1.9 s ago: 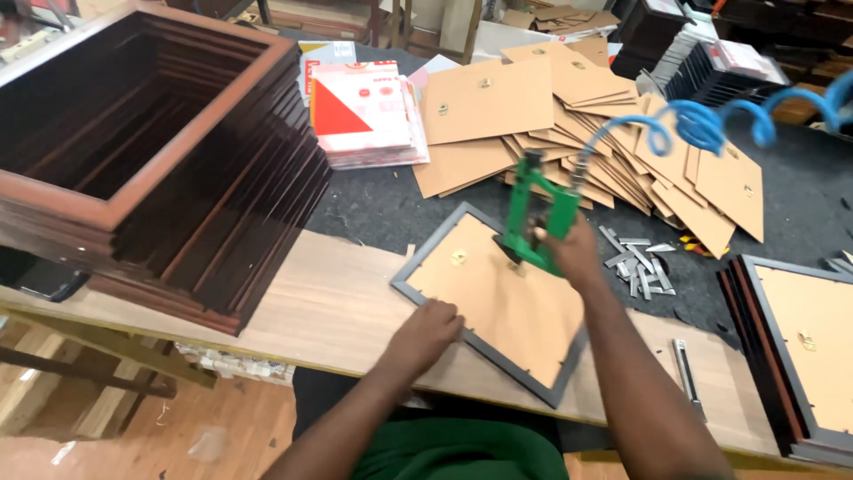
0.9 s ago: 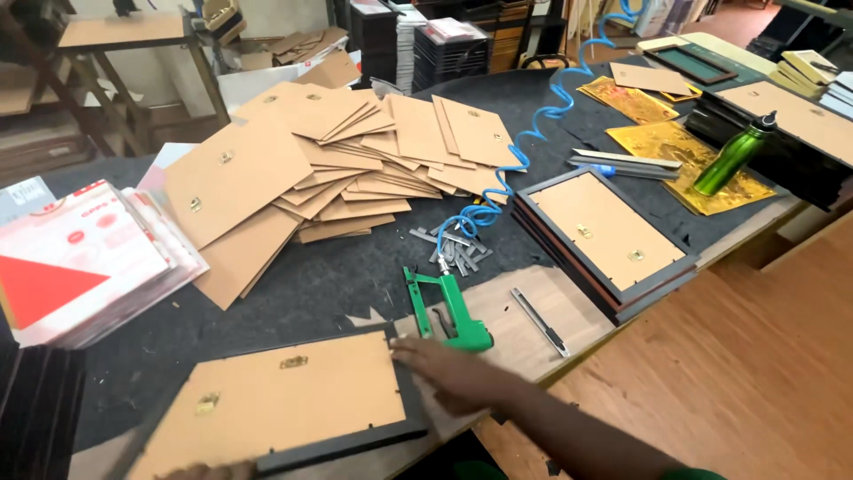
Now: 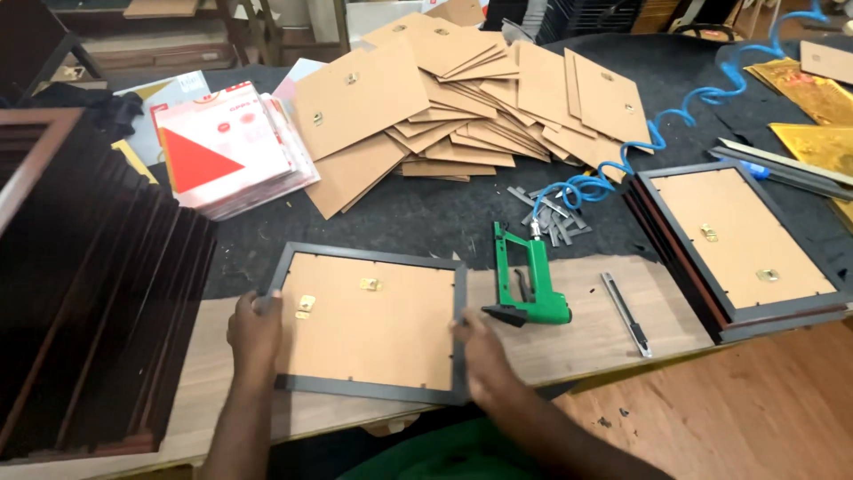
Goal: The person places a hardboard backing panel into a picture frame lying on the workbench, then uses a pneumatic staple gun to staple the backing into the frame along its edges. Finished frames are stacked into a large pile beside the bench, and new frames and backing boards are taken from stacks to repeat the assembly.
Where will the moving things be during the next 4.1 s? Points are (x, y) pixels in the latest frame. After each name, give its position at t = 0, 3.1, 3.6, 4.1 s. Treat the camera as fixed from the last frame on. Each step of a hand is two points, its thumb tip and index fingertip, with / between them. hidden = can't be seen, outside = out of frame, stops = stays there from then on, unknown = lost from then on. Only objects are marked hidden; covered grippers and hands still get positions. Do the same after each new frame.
picture frame with stapled backing: (372, 323) (748, 212) stops
right hand: (454, 327)/(460, 310) (603, 287)/(597, 274) (597, 286)/(592, 274) (571, 307)/(565, 292)

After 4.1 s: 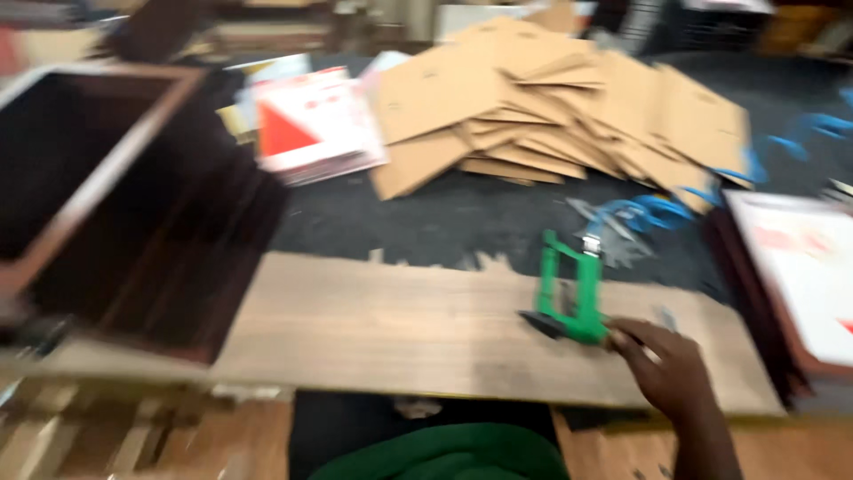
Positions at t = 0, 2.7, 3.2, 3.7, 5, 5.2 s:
plastic sheet with red triangle: (307, 117) (315, 111) (315, 111) (350, 105) (524, 156) (559, 168)
plastic sheet with round logo: hidden hidden hidden hidden (333, 129) (317, 118)

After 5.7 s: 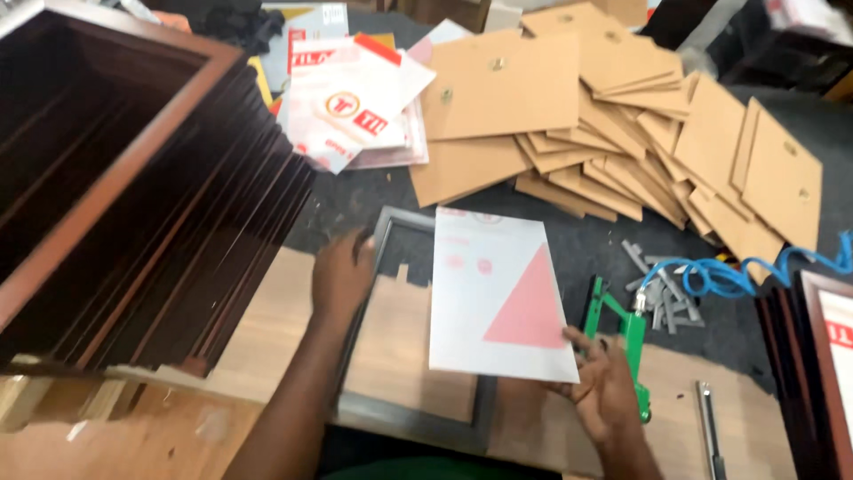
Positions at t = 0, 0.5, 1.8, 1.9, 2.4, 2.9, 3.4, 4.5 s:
dark grey picture frame: (416, 331) (443, 323) (446, 329) (445, 326) (442, 326) (452, 334) (455, 326) (449, 324)
plastic sheet with red triangle: (497, 293) (447, 334) (437, 341) (435, 337) (446, 341) stops
left hand: (373, 243)/(362, 231) (365, 337)/(364, 307) (363, 351)/(364, 318) (361, 350)/(364, 317) (358, 344)/(357, 315) (370, 343)/(371, 325) (392, 256)/(374, 226) (396, 260)/(394, 239)
right hand: (614, 342)/(568, 327) (503, 398)/(516, 346) (493, 402)/(508, 348) (494, 399)/(509, 347) outside/(712, 418) outside/(816, 464) (575, 409)/(565, 393) (527, 468)/(528, 435)

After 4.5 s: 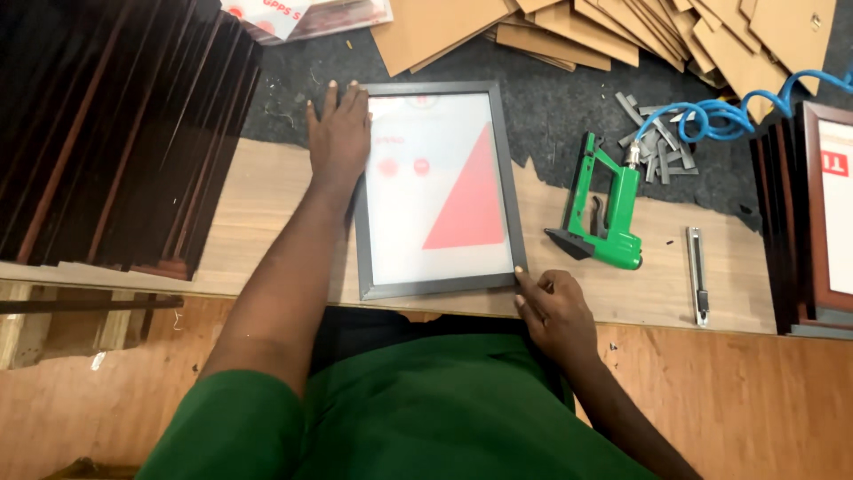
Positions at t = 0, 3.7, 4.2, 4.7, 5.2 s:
dark grey picture frame: (437, 189) hidden hidden (396, 266) (430, 232)
hardboard backing panel with hangers: hidden outside (567, 34) (546, 58) outside
right hand: (521, 301)/(521, 272) outside outside (585, 65)/(587, 61) (727, 17)/(738, 19)

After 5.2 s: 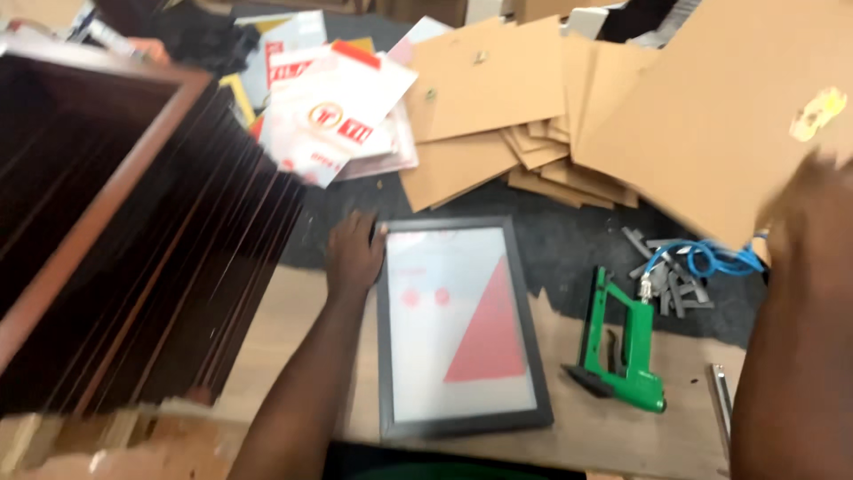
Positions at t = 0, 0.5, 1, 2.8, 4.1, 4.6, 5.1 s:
dark grey picture frame: (460, 327) (462, 290) (464, 286) (472, 284) (526, 306) (651, 312) (657, 309)
hardboard backing panel with hangers: (726, 120) (490, 276) (462, 280) (470, 283) (524, 303) (635, 310) (645, 308)
left hand: (381, 232)/(370, 214) (399, 215)/(397, 193) (391, 207)/(390, 186) (405, 264)/(385, 238) (456, 370)/(450, 358) (618, 176)/(629, 143) (638, 173)/(697, 125)
right hand: (725, 181)/(735, 183) (545, 285)/(550, 260) (510, 284)/(512, 258) outside (628, 379)/(621, 360) (722, 409)/(727, 394) (746, 421)/(753, 400)

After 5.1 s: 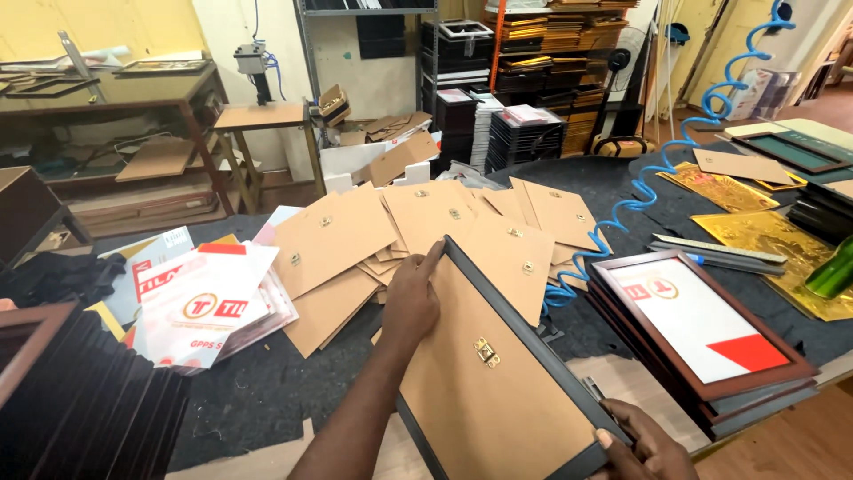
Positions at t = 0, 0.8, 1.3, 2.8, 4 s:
green pneumatic staple gun: (504, 382) (504, 382) (504, 382) (493, 408) (362, 391)
dark grey picture frame: (496, 373) (483, 378) (406, 433) (389, 446) (389, 447)
hardboard backing panel with hangers: (490, 377) (483, 382) (405, 430) (380, 451) (380, 451)
left hand: (426, 284)/(439, 240) (417, 292)/(439, 256) (338, 408)/(341, 383) outside outside
right hand: (600, 425)/(600, 404) (593, 420)/(590, 407) (502, 469)/(495, 459) (500, 435)/(500, 398) (376, 413)/(368, 388)

